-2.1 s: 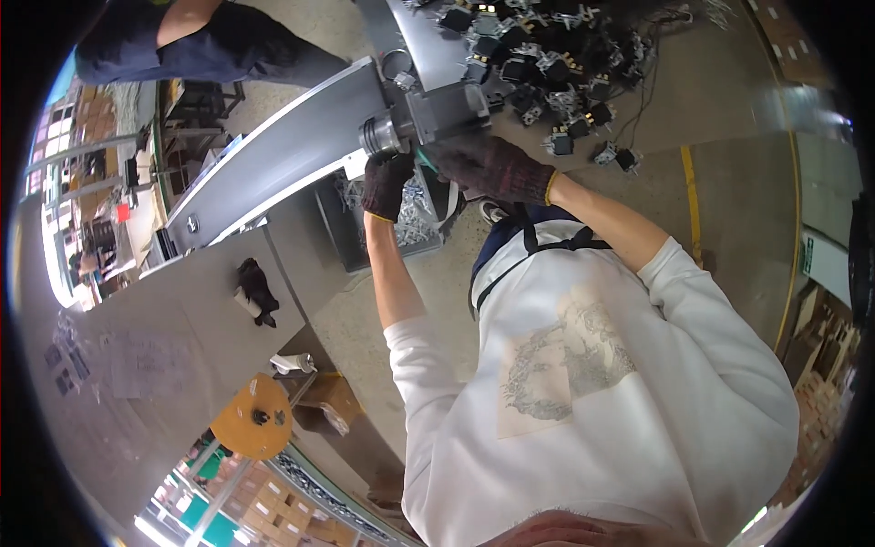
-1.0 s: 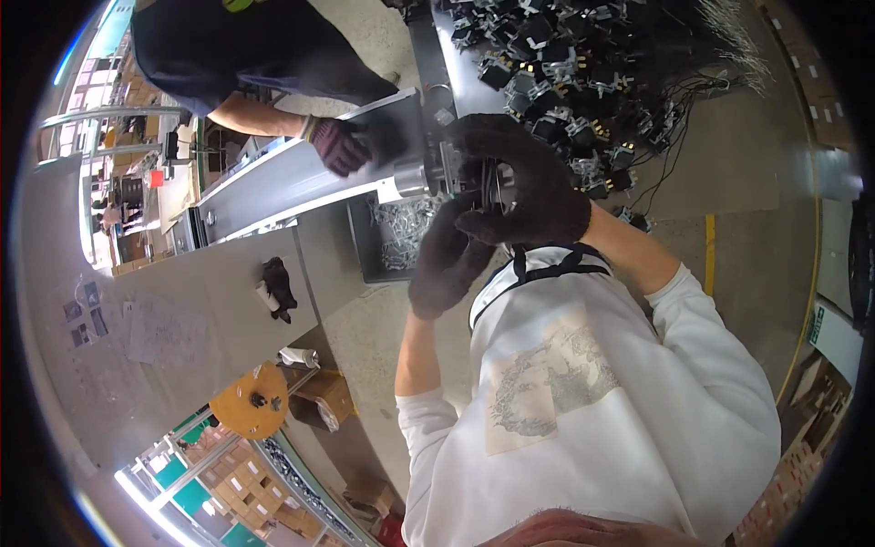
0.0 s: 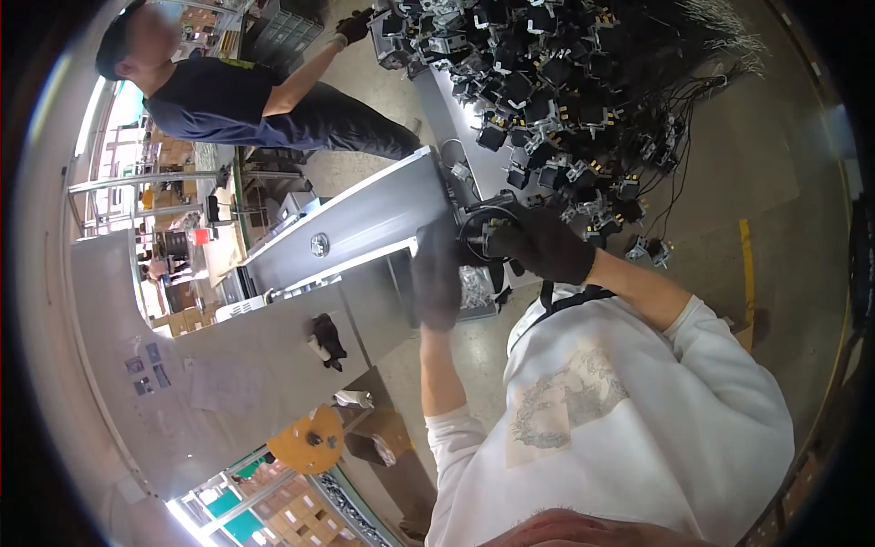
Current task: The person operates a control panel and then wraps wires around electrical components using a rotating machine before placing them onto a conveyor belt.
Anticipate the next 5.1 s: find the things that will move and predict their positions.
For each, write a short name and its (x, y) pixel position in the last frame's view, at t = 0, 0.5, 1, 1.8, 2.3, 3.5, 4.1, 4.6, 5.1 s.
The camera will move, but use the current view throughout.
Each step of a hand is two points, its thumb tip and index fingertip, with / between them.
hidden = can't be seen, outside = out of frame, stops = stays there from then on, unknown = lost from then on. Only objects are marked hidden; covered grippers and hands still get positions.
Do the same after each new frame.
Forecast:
black electrical component with cord: (487, 232) (502, 180) (396, 180) (282, 306) stops
black electrical component with cord: hidden hidden hidden hidden hidden (536, 243) (448, 229) stops
left hand: (459, 238)/(459, 216) (467, 208)/(472, 198) (379, 177)/(396, 178) (347, 231)/(341, 221) (566, 132)/(550, 95) (466, 384)/(468, 385) (481, 479)/(482, 485) (493, 462)/(495, 465) (497, 305)/(500, 297)
right hand: (502, 231)/(491, 213) (491, 228)/(488, 189) (543, 191)/(528, 170) (584, 196)/(576, 167) (587, 185)/(580, 173) (521, 235)/(515, 257) (429, 302)/(429, 329) (447, 316)/(453, 340) (450, 288)/(460, 277)

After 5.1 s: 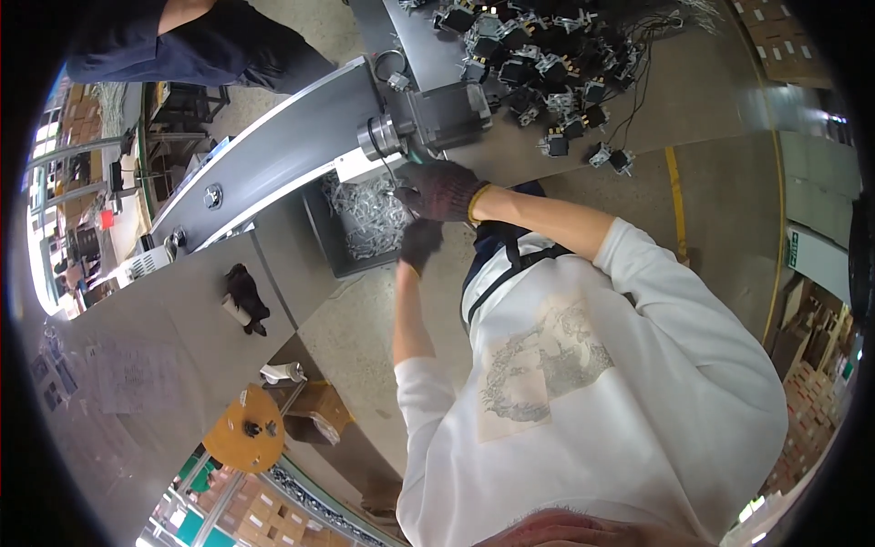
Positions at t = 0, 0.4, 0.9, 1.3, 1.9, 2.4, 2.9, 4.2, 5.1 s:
black electrical component with cord: (386, 137) (382, 136) (358, 192) (430, 182) (453, 129) (444, 115) (428, 82) (254, 140) (254, 140)
left hand: (437, 234)/(439, 226) (411, 143)/(404, 137) (393, 201)/(388, 189) (443, 222)/(421, 169) (468, 159)/(455, 118) (413, 125)/(408, 109) (434, 124)/(427, 105) (357, 153)/(341, 136) (564, 149)/(569, 150)
right hand: (394, 199)/(403, 187) (441, 176)/(436, 168) (409, 214)/(378, 143) (417, 215)/(369, 153) (444, 125)/(421, 145) (438, 122)/(418, 112) (450, 85)/(439, 68) (560, 28)/outside (583, 168)/(597, 121)

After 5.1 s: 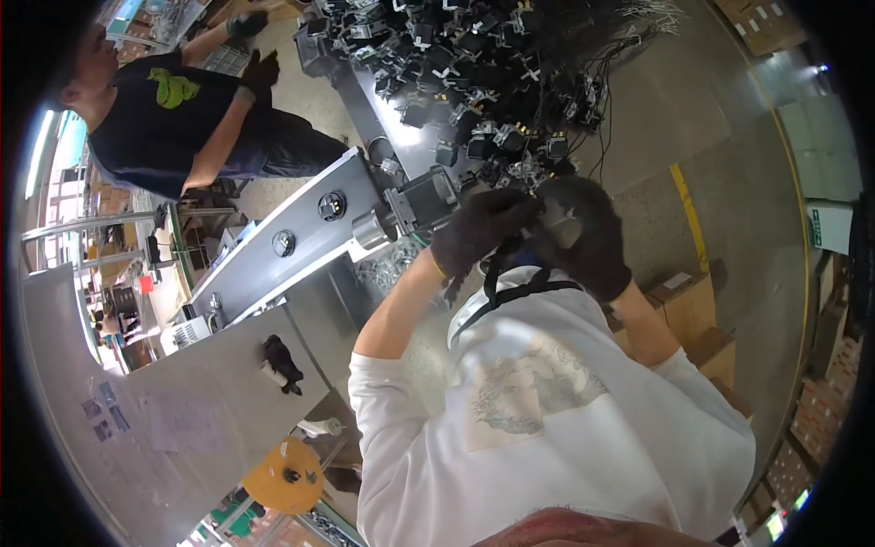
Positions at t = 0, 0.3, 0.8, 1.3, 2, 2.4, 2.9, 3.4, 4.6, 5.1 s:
black electrical component with cord: (544, 226) (475, 204) (424, 246) (403, 210) (386, 214) (375, 221) (337, 267) (413, 274) (418, 203) (422, 172)
left hand: (522, 218)/(531, 216) (429, 333)/(433, 332) (434, 419)/(434, 426) (474, 472)/(477, 470) (448, 296)/(449, 291) (407, 231)/(406, 228) (387, 265)/(380, 260) (424, 299)/(408, 267) (393, 220)/(394, 206) (418, 206)/(408, 177)
right hand: (534, 235)/(540, 190) (493, 183)/(471, 202) (399, 248)/(398, 277) (407, 298)/(413, 324) (412, 278)/(420, 271) (438, 234)/(441, 227) (417, 260)/(405, 235) (396, 303)/(357, 278) (412, 228)/(404, 215) (416, 179)/(412, 162)

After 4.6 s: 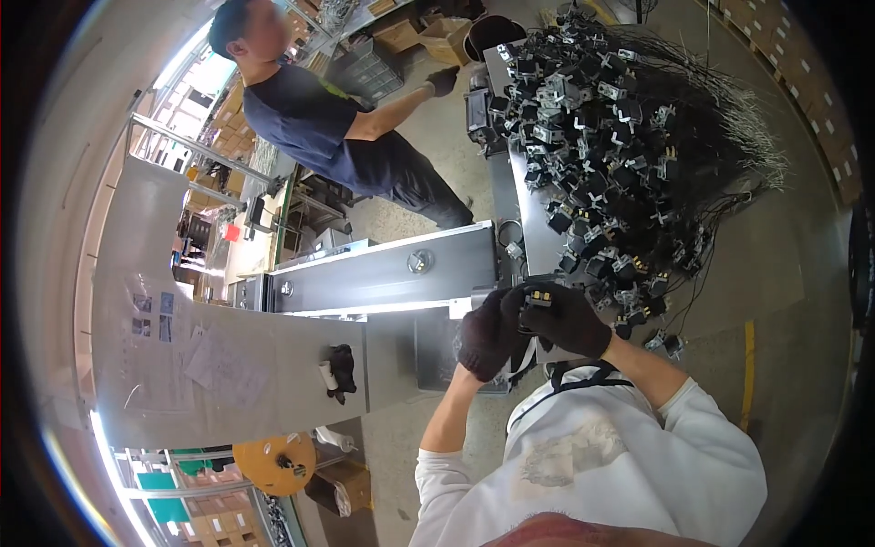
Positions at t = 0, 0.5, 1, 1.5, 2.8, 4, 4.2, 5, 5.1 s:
black electrical component with cord: (536, 298) (549, 275) (484, 234) (329, 288) (329, 288) (329, 288) (329, 288) hidden hidden
black electrical component with cord: hidden hidden hidden hidden (611, 269) (470, 424) (379, 466) (508, 325) (506, 318)
left hand: (509, 303)/(513, 291) (538, 302)/(533, 273) (482, 233)/(488, 226) (421, 275)/(406, 277) (600, 294)/(592, 255) (478, 423)/(471, 436) (396, 466)/(395, 473) (454, 441)/(452, 427) (455, 461)/(459, 453)
right hand: (526, 317)/(520, 303) (543, 279)/(542, 262) (614, 297)/(608, 270) (669, 268)/(670, 253) (643, 264)/(645, 232) (669, 138)/(672, 135) (683, 149)/(684, 134) (520, 288)/(505, 313) (493, 318)/(476, 345)

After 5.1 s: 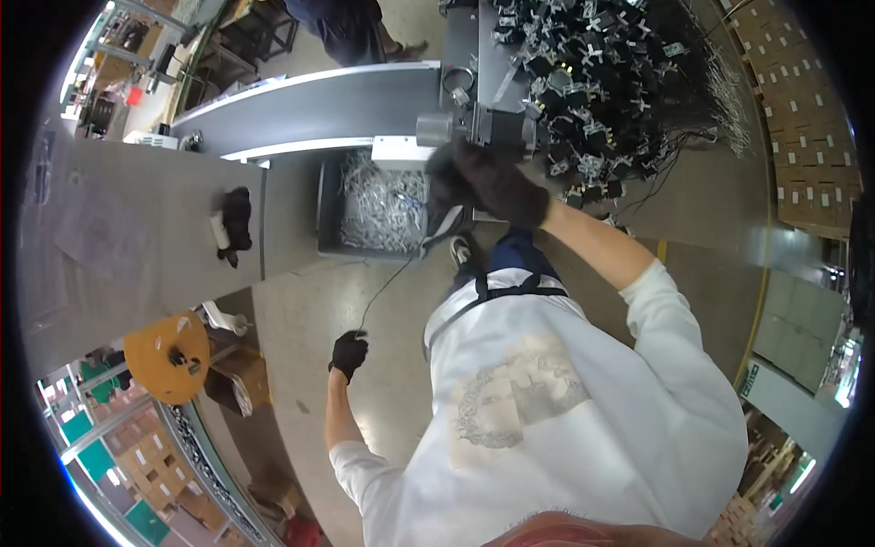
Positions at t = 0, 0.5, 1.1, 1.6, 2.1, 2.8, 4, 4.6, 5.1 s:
black electrical component with cord: (446, 167) (429, 153) (437, 138) (446, 137) (437, 136) (474, 151) (524, 109) (587, 65) (521, 27)
left hand: (364, 344)/(367, 334) (381, 443)/(388, 442) (379, 423)/(379, 427) (443, 234)/(438, 238) (453, 177)/(452, 173) (462, 188)/(449, 163) (458, 101)/(461, 94) (505, 112)/(508, 100) (476, 59)/(475, 50)
right hand: (461, 139)/(429, 174) (407, 196)/(385, 223) (406, 217)/(390, 244) (435, 200)/(441, 188) (483, 176)/(476, 175) (430, 191)/(410, 125) (510, 122)/(489, 125) (545, 105)/(525, 89) (569, 118)/(556, 95)

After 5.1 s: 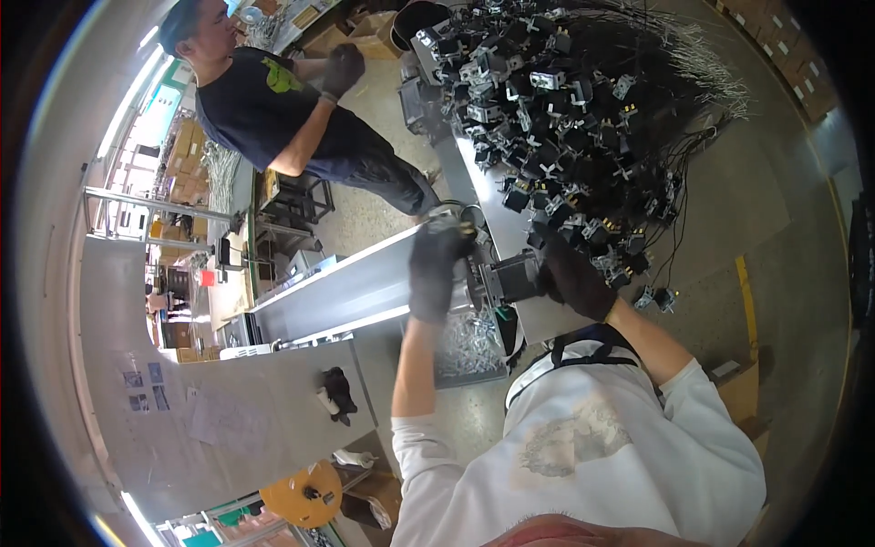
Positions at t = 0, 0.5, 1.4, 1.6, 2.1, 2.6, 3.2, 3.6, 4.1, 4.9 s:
black electrical component with cord: (451, 226) (427, 274) (278, 339) (278, 339) (278, 339) (278, 339) (278, 339) (278, 339) (278, 339) hidden
black electrical component with cord: hidden hidden hidden hidden hidden (583, 139) (629, 148) (619, 155) (615, 173) (476, 390)
left hand: (452, 238)/(452, 223) (432, 280)/(426, 278) (504, 319)/(494, 304) (503, 323)/(496, 303) (522, 324)/(517, 305) (513, 341)/(509, 320) (514, 329)/(511, 306) (608, 144)/(605, 130) (620, 157)/(616, 150) (473, 382)/(480, 404)
right hand: (549, 253)/(536, 227) (609, 252)/(597, 240) (621, 167)/(625, 148) (580, 164)/(591, 141) (568, 153)/(578, 125) (570, 140)/(574, 121) (613, 147)/(617, 138) (608, 170)/(617, 136) (641, 169)/(641, 139) (579, 126)/(590, 144)

